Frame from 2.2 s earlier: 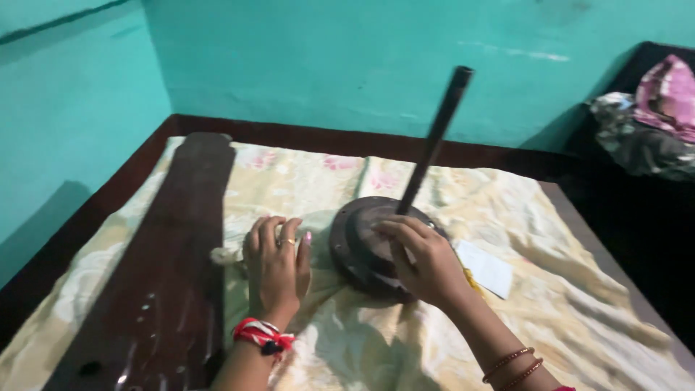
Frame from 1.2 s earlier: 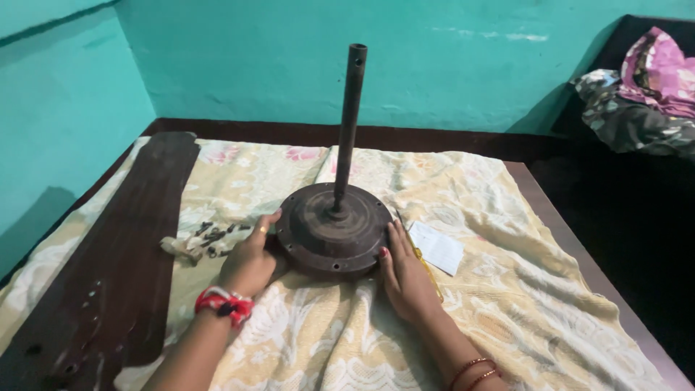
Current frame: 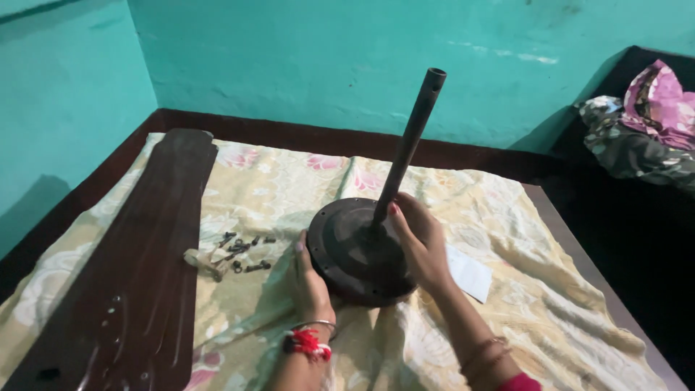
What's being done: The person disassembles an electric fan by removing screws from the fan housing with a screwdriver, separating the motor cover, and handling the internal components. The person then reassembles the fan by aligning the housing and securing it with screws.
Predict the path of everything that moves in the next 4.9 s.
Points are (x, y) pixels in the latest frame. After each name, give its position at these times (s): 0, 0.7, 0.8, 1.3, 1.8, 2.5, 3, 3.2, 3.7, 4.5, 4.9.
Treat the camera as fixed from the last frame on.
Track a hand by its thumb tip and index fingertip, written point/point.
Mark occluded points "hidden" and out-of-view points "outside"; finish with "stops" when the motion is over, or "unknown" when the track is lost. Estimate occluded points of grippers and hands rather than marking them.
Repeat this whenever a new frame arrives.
dark motor cover with stator and rod: (364, 244) (356, 243) (356, 242) (410, 233) (473, 257) (494, 247) (488, 242) (483, 234) (493, 248) (503, 241) (507, 240)
round motor housing with silver ring: (358, 300) (356, 301) (356, 304) (348, 258) (360, 259) (360, 262) (358, 260) (358, 258) (357, 257) (364, 255) (374, 258)
left hand: (298, 243)/(310, 230) (300, 251)/(313, 239) (299, 251)/(318, 242) (298, 244)/(308, 229) (303, 247)/(307, 231) (304, 248)/(308, 230) (305, 244)/(307, 228) (301, 246)/(305, 229) (303, 245)/(306, 229) (324, 248)/(310, 229) (392, 286)/(383, 261)
right hand: (397, 210)/(390, 200) (395, 180)/(375, 206) (398, 178)/(378, 205) (541, 165)/(476, 188) (581, 259)/(539, 257) (523, 219)/(499, 221) (539, 205)/(541, 210) (519, 184)/(525, 202) (557, 229)/(538, 231) (561, 268)/(605, 257) (398, 319)/(396, 269)

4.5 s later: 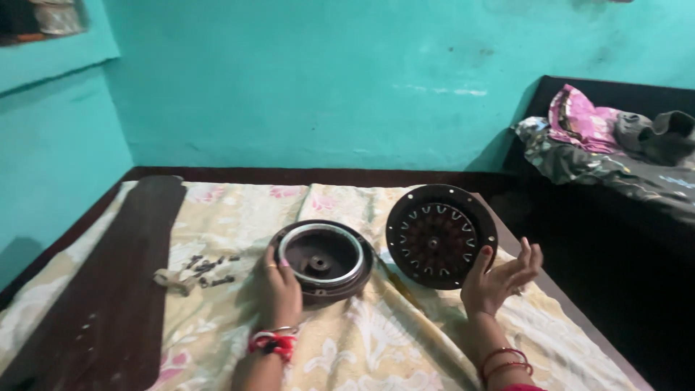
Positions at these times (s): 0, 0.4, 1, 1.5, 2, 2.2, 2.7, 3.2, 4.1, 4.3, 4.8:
left hand: (283, 258)/(270, 244) (340, 280)/(332, 261) (344, 301)/(331, 267) (314, 299)/(320, 289) (337, 297)/(322, 274) (336, 301)/(327, 274) (345, 309)/(329, 282) (334, 316)/(321, 277) (341, 321)/(318, 285) (322, 319)/(306, 281) (322, 316)/(306, 284)
right hand: (479, 248)/(513, 236) (347, 308)/(340, 263) (351, 306)/(343, 270) (344, 313)/(349, 292) (345, 303)/(338, 276) (340, 278)/(345, 282) (339, 275)/(338, 275) (334, 286)/(334, 277) (351, 271)/(345, 272) (343, 281)/(340, 275) (350, 275)/(344, 274)

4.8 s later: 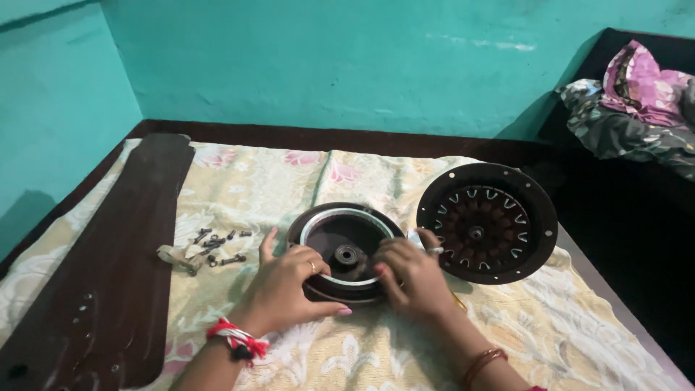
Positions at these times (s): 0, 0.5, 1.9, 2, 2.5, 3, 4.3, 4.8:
left hand: (349, 313)/(330, 274) (363, 310)/(334, 279) (366, 316)/(350, 277) (357, 317)/(338, 278) (375, 310)/(347, 279) (295, 243)/(286, 255) (274, 224)/(307, 223) (301, 237)/(311, 221)
right hand: (382, 267)/(373, 263) (368, 276)/(366, 273) (379, 258)/(377, 267) (387, 254)/(383, 263) (375, 264)/(370, 263) (385, 251)/(409, 237) (470, 245)/(411, 242) (441, 233)/(408, 222)

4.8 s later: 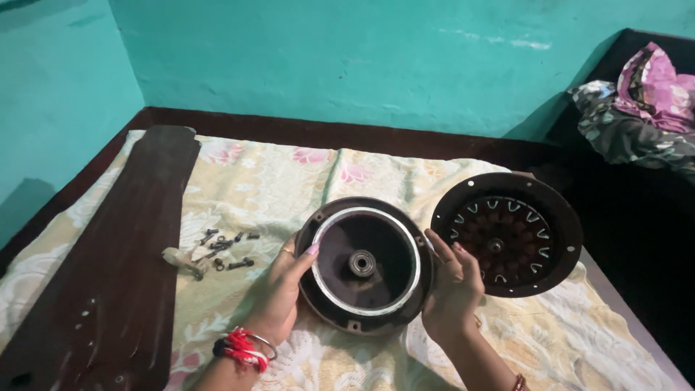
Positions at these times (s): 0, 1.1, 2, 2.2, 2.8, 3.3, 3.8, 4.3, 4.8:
left hand: (314, 245)/(324, 227) (314, 263)/(301, 230) (309, 274)/(295, 246) (309, 268)/(295, 238) (310, 267)/(295, 238) (358, 284)/(347, 253) (356, 280)/(335, 228) (362, 285)/(342, 253) (358, 290)/(355, 275)
right hand: (461, 244)/(423, 229) (431, 256)/(419, 244) (427, 254)/(409, 245) (420, 255)/(418, 243) (403, 259)/(419, 242) (403, 259)/(421, 241) (366, 298)/(386, 243) (373, 290)/(401, 234) (431, 264)/(442, 272)

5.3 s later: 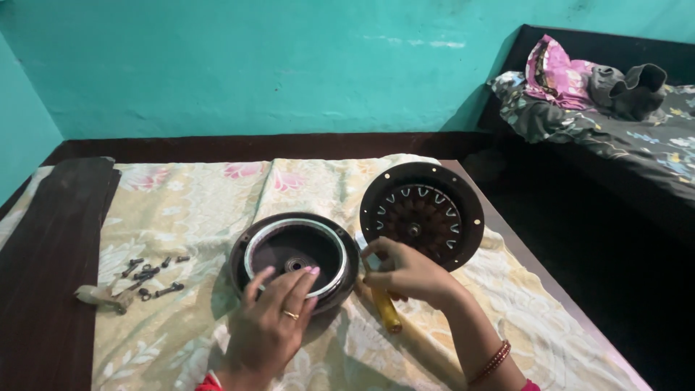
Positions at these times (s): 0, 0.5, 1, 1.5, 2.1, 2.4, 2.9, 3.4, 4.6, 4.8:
yellow-handled screwdriver: (380, 299) (365, 291) (410, 218) (430, 226) (428, 220) (430, 220) (426, 252) (309, 188) (377, 203) (368, 205)
left hand: (314, 299)/(313, 271) (377, 271)/(385, 221) (416, 214)/(423, 205) (440, 223)/(439, 215) (439, 217)/(436, 211) (439, 213)/(437, 214) (435, 255)/(430, 264) (324, 187)/(323, 178) (390, 203)/(391, 197) (383, 205)/(381, 200)
right hand: (371, 281)/(367, 262) (372, 247)/(369, 246) (470, 175)/(455, 179) (470, 176)/(451, 188) (472, 175)/(450, 189) (472, 176)/(450, 188) (463, 176)/(447, 187) (457, 173)/(444, 188) (440, 173)/(437, 187) (448, 171)/(443, 187)

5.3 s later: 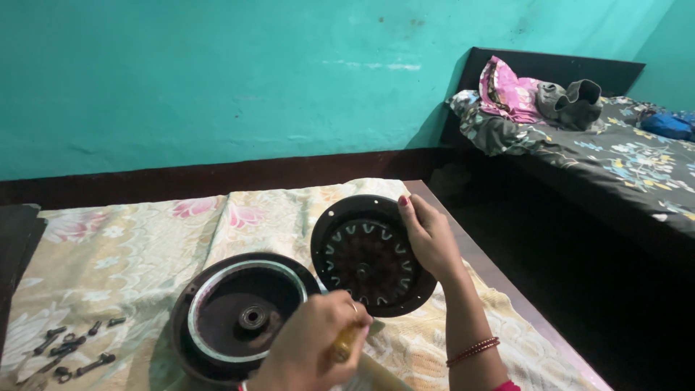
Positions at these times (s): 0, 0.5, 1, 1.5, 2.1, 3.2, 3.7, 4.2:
yellow-handled screwdriver: (346, 339) (362, 315) (314, 281) (342, 344) (286, 302) (299, 321) (331, 308) (286, 277)
left hand: (364, 331)/(368, 328) (392, 299)/(394, 285) (334, 266)/(335, 252) (347, 354)/(360, 329) (303, 306)/(310, 299) (324, 328)/(333, 320) (352, 316)/(359, 303) (312, 271)/(311, 256)
right hand: (401, 199)/(400, 218) (396, 202)/(385, 209) (394, 201)/(384, 206) (400, 201)/(387, 208) (400, 198)/(390, 207) (391, 199)/(385, 209) (398, 198)/(378, 205) (389, 199)/(378, 201)

